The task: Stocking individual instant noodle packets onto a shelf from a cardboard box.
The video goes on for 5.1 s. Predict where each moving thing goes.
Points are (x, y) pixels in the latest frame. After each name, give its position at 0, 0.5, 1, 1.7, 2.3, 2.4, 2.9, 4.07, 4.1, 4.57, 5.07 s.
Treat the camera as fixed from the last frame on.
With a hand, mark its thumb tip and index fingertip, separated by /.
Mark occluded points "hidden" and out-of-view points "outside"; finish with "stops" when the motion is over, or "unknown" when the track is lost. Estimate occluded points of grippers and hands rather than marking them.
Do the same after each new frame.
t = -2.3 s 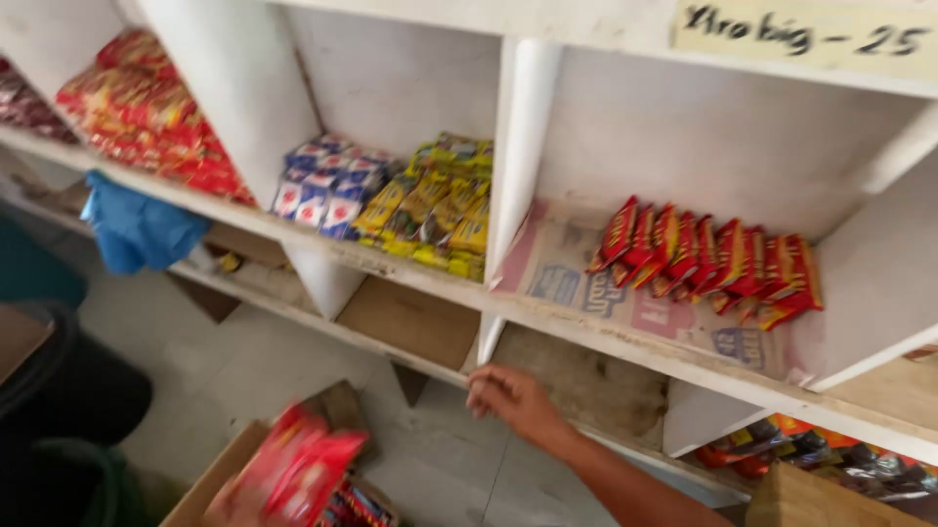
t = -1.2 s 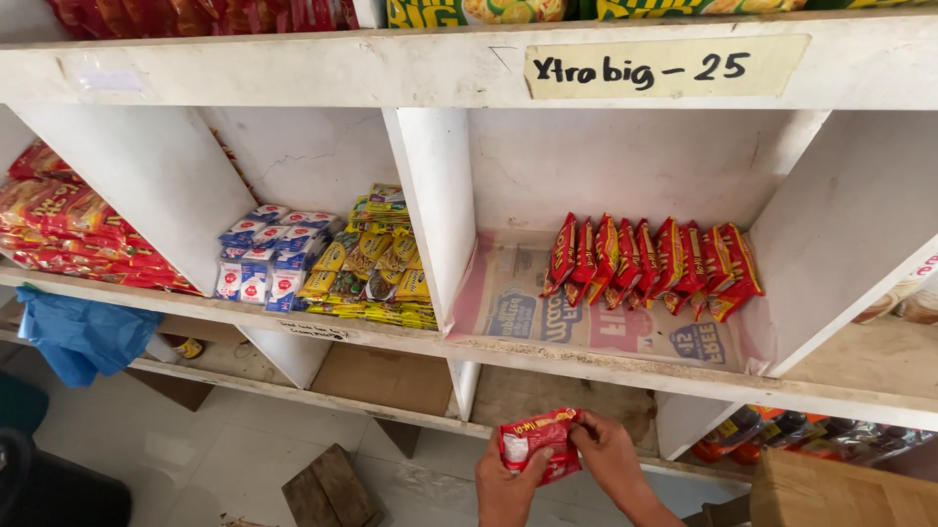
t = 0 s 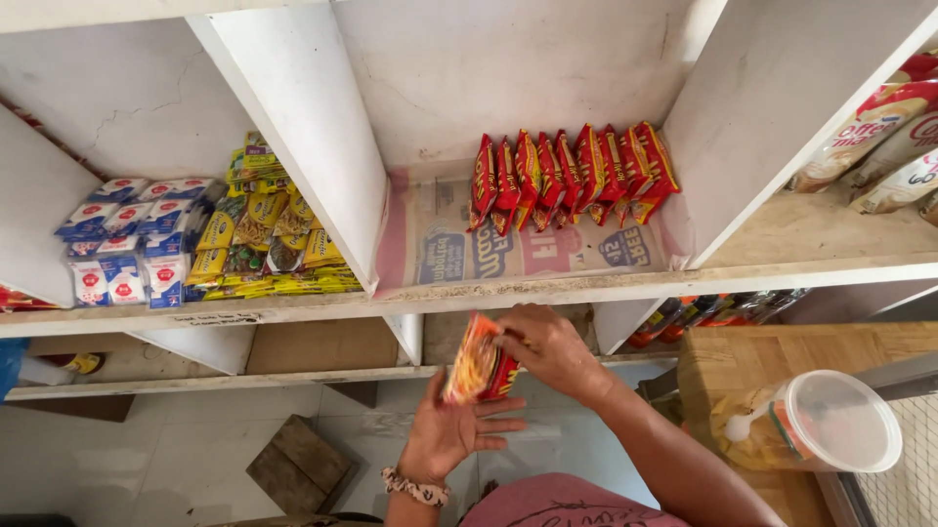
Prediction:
red Ho-Mi noodle packet: (481, 362) (482, 355) (487, 369) (518, 394) (512, 281) (514, 280) (488, 229) (471, 171) (471, 170) (474, 188) (465, 187)
left hand: (449, 365)/(498, 374) (450, 355)/(458, 344) (461, 380)/(459, 364) (509, 387)/(508, 375) (490, 285)/(497, 277) (496, 283)/(496, 272) (454, 216)/(460, 217) (468, 164)/(468, 167) (474, 165)/(468, 165) (465, 163)/(468, 175) (446, 173)/(463, 172)
right hand: (497, 350)/(495, 336) (508, 336)/(506, 331) (515, 333)/(516, 328) (503, 339)/(496, 332) (548, 313)/(541, 312) (550, 306)/(545, 305) (514, 264)/(517, 265) (472, 229)/(477, 220) (472, 231)/(477, 220) (523, 266)/(524, 251) (522, 269)/(526, 254)

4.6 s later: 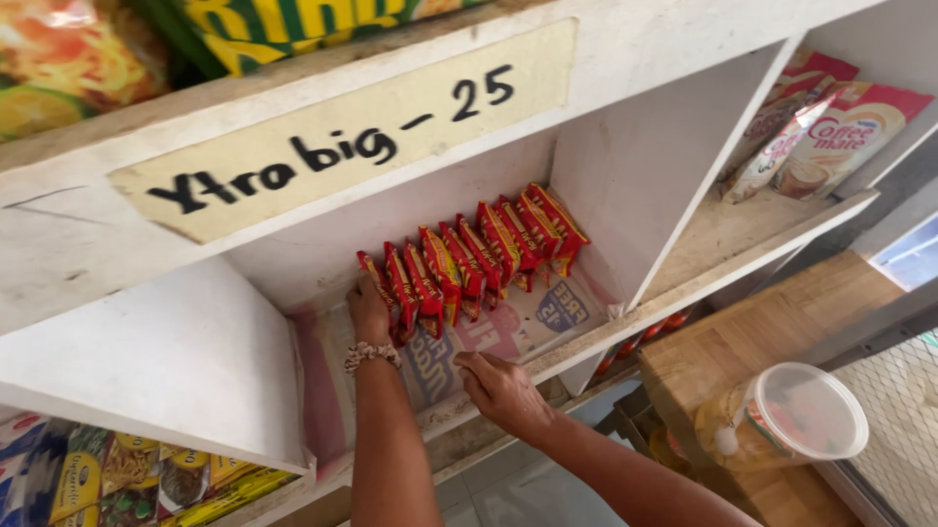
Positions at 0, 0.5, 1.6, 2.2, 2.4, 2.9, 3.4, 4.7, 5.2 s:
left hand: (360, 271)/(368, 277) (343, 290)/(361, 279) (356, 351)/(359, 334) outside outside outside outside (384, 504)/(409, 459) (406, 474)/(404, 460)
right hand: (465, 376)/(459, 360) (465, 380)/(462, 363) (470, 392)/(467, 375) (451, 363)/(442, 352) (451, 359)/(440, 353) (475, 336)/(464, 332) (481, 329)/(472, 325) (468, 407)/(455, 401) (491, 377)/(479, 381)

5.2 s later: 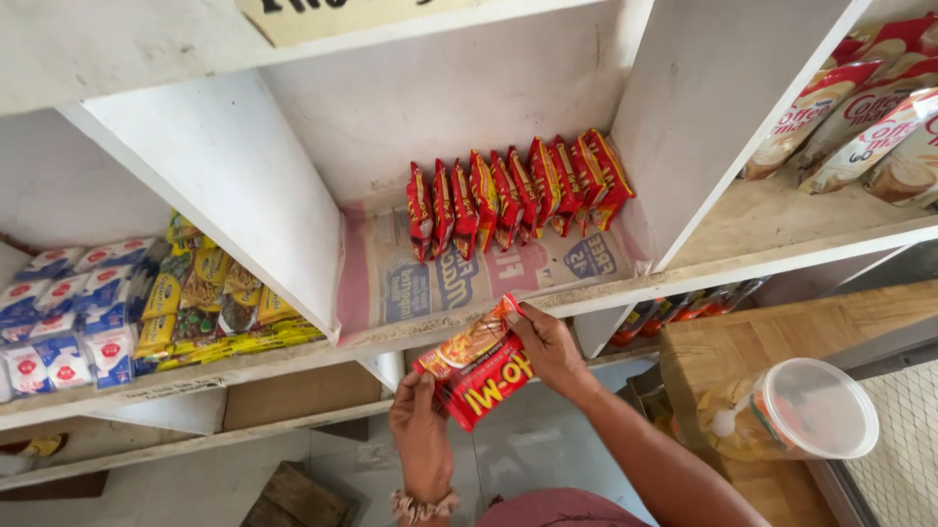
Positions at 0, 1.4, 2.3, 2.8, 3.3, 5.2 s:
red Ho-Mi noodle packet: (476, 363) (437, 266) (396, 204) (405, 199) (404, 217) (418, 223)
left hand: (422, 379)/(423, 369) (401, 251)/(410, 244) (390, 204)/(394, 190) (395, 199)/(403, 182) (388, 209)/(398, 201) outside
right hand: (518, 313)/(506, 316) (448, 298)/(458, 299) (421, 280)/(424, 267) (463, 229)/(461, 222) (502, 269)/(496, 258) (548, 246)/(541, 248)

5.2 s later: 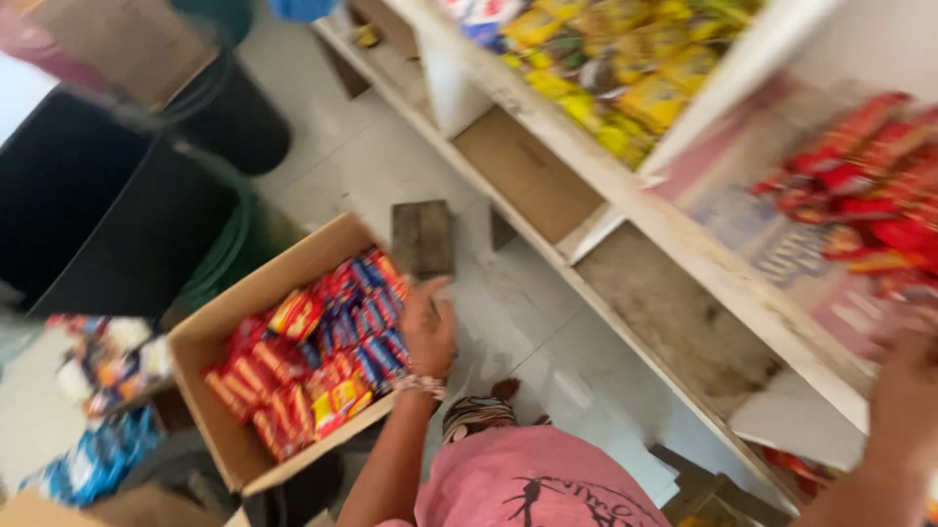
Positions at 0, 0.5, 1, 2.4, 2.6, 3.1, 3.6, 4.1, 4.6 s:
red Ho-Mi noodle packet: hidden hidden hidden (689, 368) (722, 398) (733, 412) (746, 373) (784, 406) (802, 339)
left hand: (442, 299)/(442, 284) (289, 357)/(288, 351) (278, 376)/(249, 369) (612, 322)/(660, 335) (679, 361)/(689, 355) (703, 372)/(699, 363) (685, 340)/(680, 333) (760, 347)/(749, 366) (767, 285)/(780, 287)

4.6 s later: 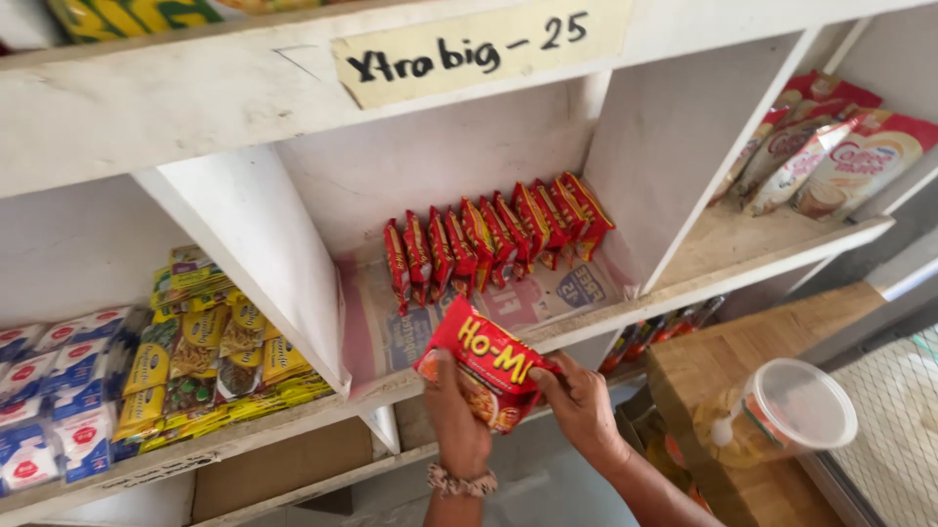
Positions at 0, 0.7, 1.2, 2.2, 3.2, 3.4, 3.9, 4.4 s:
red Ho-Mi noodle packet: (487, 363) (365, 243) (371, 241) (381, 248) (392, 264) (389, 266) (380, 278) (380, 278)
left hand: (446, 353)/(455, 342) (353, 261)/(344, 245) (365, 267)/(366, 254) (389, 249)/(385, 241) (367, 247)/(383, 249) (358, 255)/(371, 261) (359, 475)/(368, 464) outside
right hand: (533, 373)/(541, 377) (382, 274)/(393, 264) (378, 271)/(386, 264) (395, 290)/(392, 271) (476, 337)/(470, 322) (478, 337)/(471, 324) (483, 338)/(473, 325) (510, 333)/(498, 330)

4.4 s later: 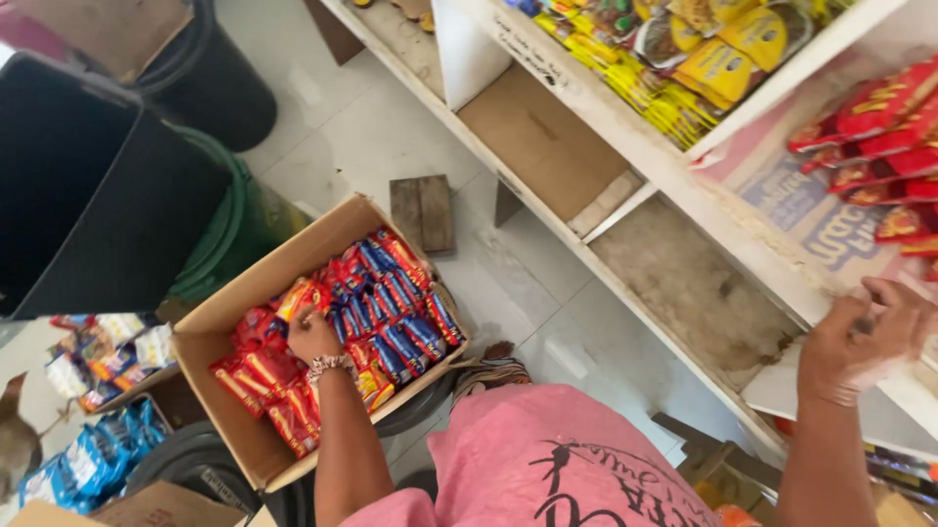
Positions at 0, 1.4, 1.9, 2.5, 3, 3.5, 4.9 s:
red and yellow Ho-Mi noodle packet: (300, 302) (296, 283) (543, 222) (718, 277) (758, 334) (773, 345) (767, 284)
left hand: (313, 309)/(312, 305) (302, 293)/(303, 296) (541, 252)/(534, 209) (697, 274)/(704, 255) (715, 303)/(729, 287) (757, 297)/(744, 290) (722, 240)/(709, 235)
right hand: (867, 306)/(865, 289) (793, 321)/(805, 330) (585, 251)/(614, 224) (773, 325)/(767, 322) (843, 344)/(842, 344) (844, 322)/(851, 305) (795, 351)/(778, 349)

